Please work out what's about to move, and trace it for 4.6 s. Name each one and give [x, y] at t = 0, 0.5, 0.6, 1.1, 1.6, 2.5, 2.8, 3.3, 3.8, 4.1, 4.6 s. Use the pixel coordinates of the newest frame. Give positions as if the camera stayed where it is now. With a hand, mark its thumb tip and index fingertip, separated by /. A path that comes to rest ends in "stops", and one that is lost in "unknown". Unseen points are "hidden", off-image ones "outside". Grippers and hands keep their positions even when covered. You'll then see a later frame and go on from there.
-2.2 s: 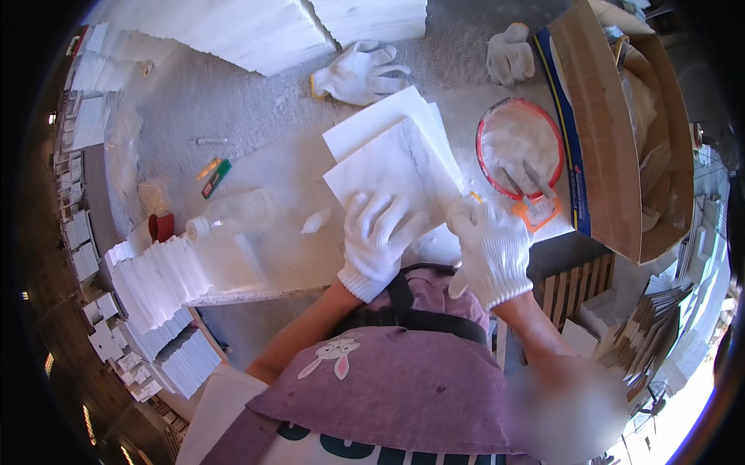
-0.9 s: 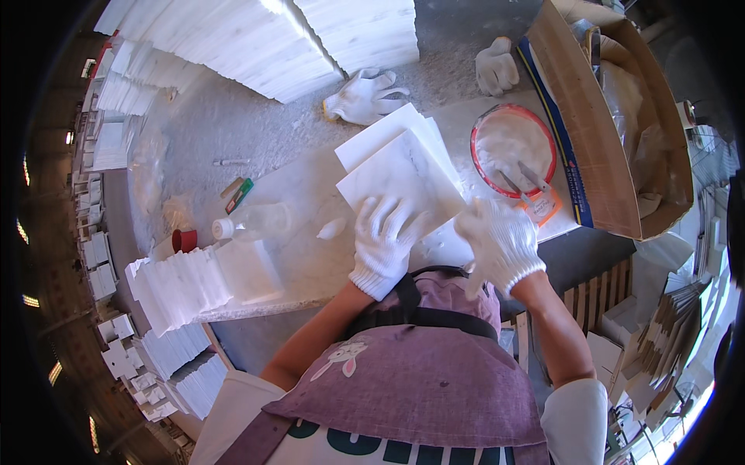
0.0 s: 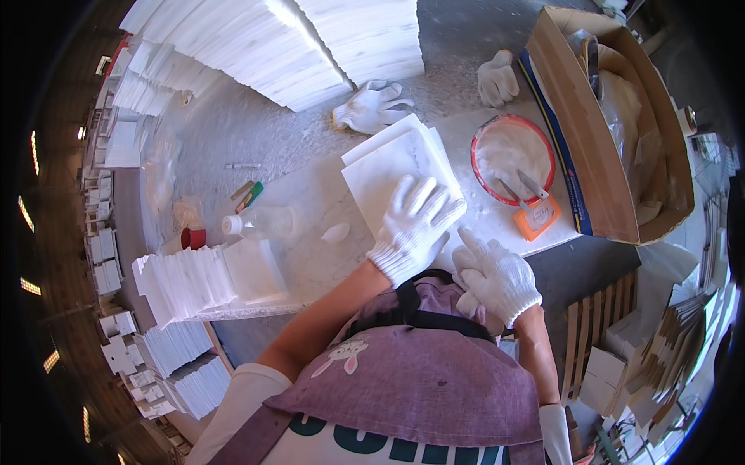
white marble tile: [398, 186] [388, 188] [387, 177] [387, 177] [390, 186] [441, 222] [460, 238] [467, 250] [455, 228] [443, 223] [453, 224]
white knit glove with yellow cuff: [471, 279] [510, 273] [510, 250] [295, 171] [302, 184] stops
left hand: [444, 232]/[460, 206] [450, 231]/[459, 211] [454, 247]/[461, 232] [432, 273]/[439, 265] [389, 247]/[392, 250] [381, 242]/[379, 237] [401, 207]/[400, 204] [382, 172]/[399, 189] [404, 222]/[411, 205] [413, 236]/[413, 223] [425, 260]/[417, 230]
right hand: [469, 272]/[467, 231] [518, 265]/[519, 224] [526, 237]/[528, 196] [287, 163]/[289, 132] [440, 239]/[437, 206] [498, 222]/[517, 168] [487, 232]/[477, 227] [498, 231]/[484, 236] [507, 224]/[496, 218] [495, 218]/[482, 215] [494, 220]/[472, 217]

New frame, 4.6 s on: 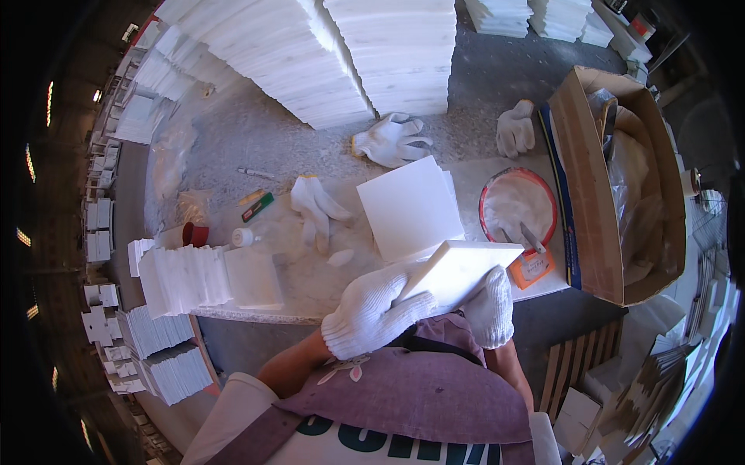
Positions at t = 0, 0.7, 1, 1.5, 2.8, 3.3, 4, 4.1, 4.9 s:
white marble tile: [456, 273] [451, 276] [468, 288] [473, 299] [460, 280] [422, 250] [421, 240] [421, 240] [431, 243]
orange sanding block: [531, 267] [531, 267] [531, 267] [531, 267] [531, 267] [531, 267] [532, 266] [532, 266] [485, 270]
left hand: [425, 301]/[421, 272] [439, 251]/[432, 252] [468, 262]/[458, 255] [477, 264]/[467, 263] [410, 260]/[420, 252] [376, 219]/[386, 215] [390, 210]/[380, 208] [391, 210]/[377, 209] [431, 226]/[434, 201]
right hand: [492, 267]/[472, 261] [479, 312]/[471, 287] [462, 326]/[460, 308] [482, 320]/[468, 298] [472, 314]/[465, 294] [523, 293]/[527, 281] [513, 265]/[550, 248] [513, 265]/[550, 248] [477, 295]/[498, 250]

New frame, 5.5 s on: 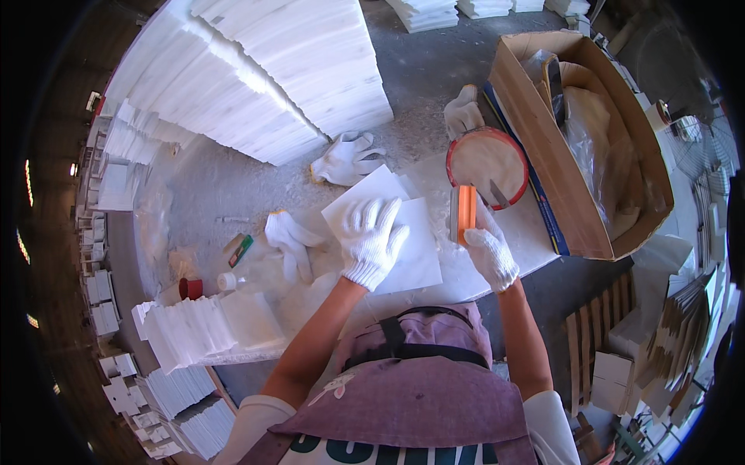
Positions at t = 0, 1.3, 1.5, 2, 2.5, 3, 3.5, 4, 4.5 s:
white marble tile: [396, 246] [407, 260] [407, 260] [404, 259] [404, 259] [400, 257] [406, 262] stops
orange sanding block: [463, 215] [449, 250] [450, 234] [449, 264] [466, 266] [445, 291] [467, 250] [463, 264] [455, 252]
left hand: [404, 230]/[397, 202] [419, 232]/[418, 210] [421, 231]/[418, 210] [420, 230]/[418, 209] [421, 231]/[420, 209] [400, 229]/[384, 205] [423, 229]/[424, 208] stops
right hand: [470, 233]/[465, 196] [452, 261]/[462, 233] [451, 255]/[463, 225] [450, 277]/[463, 247] [479, 279]/[467, 250] [455, 310]/[441, 273] [481, 261]/[471, 245] [469, 271]/[465, 244] [465, 268]/[462, 239]

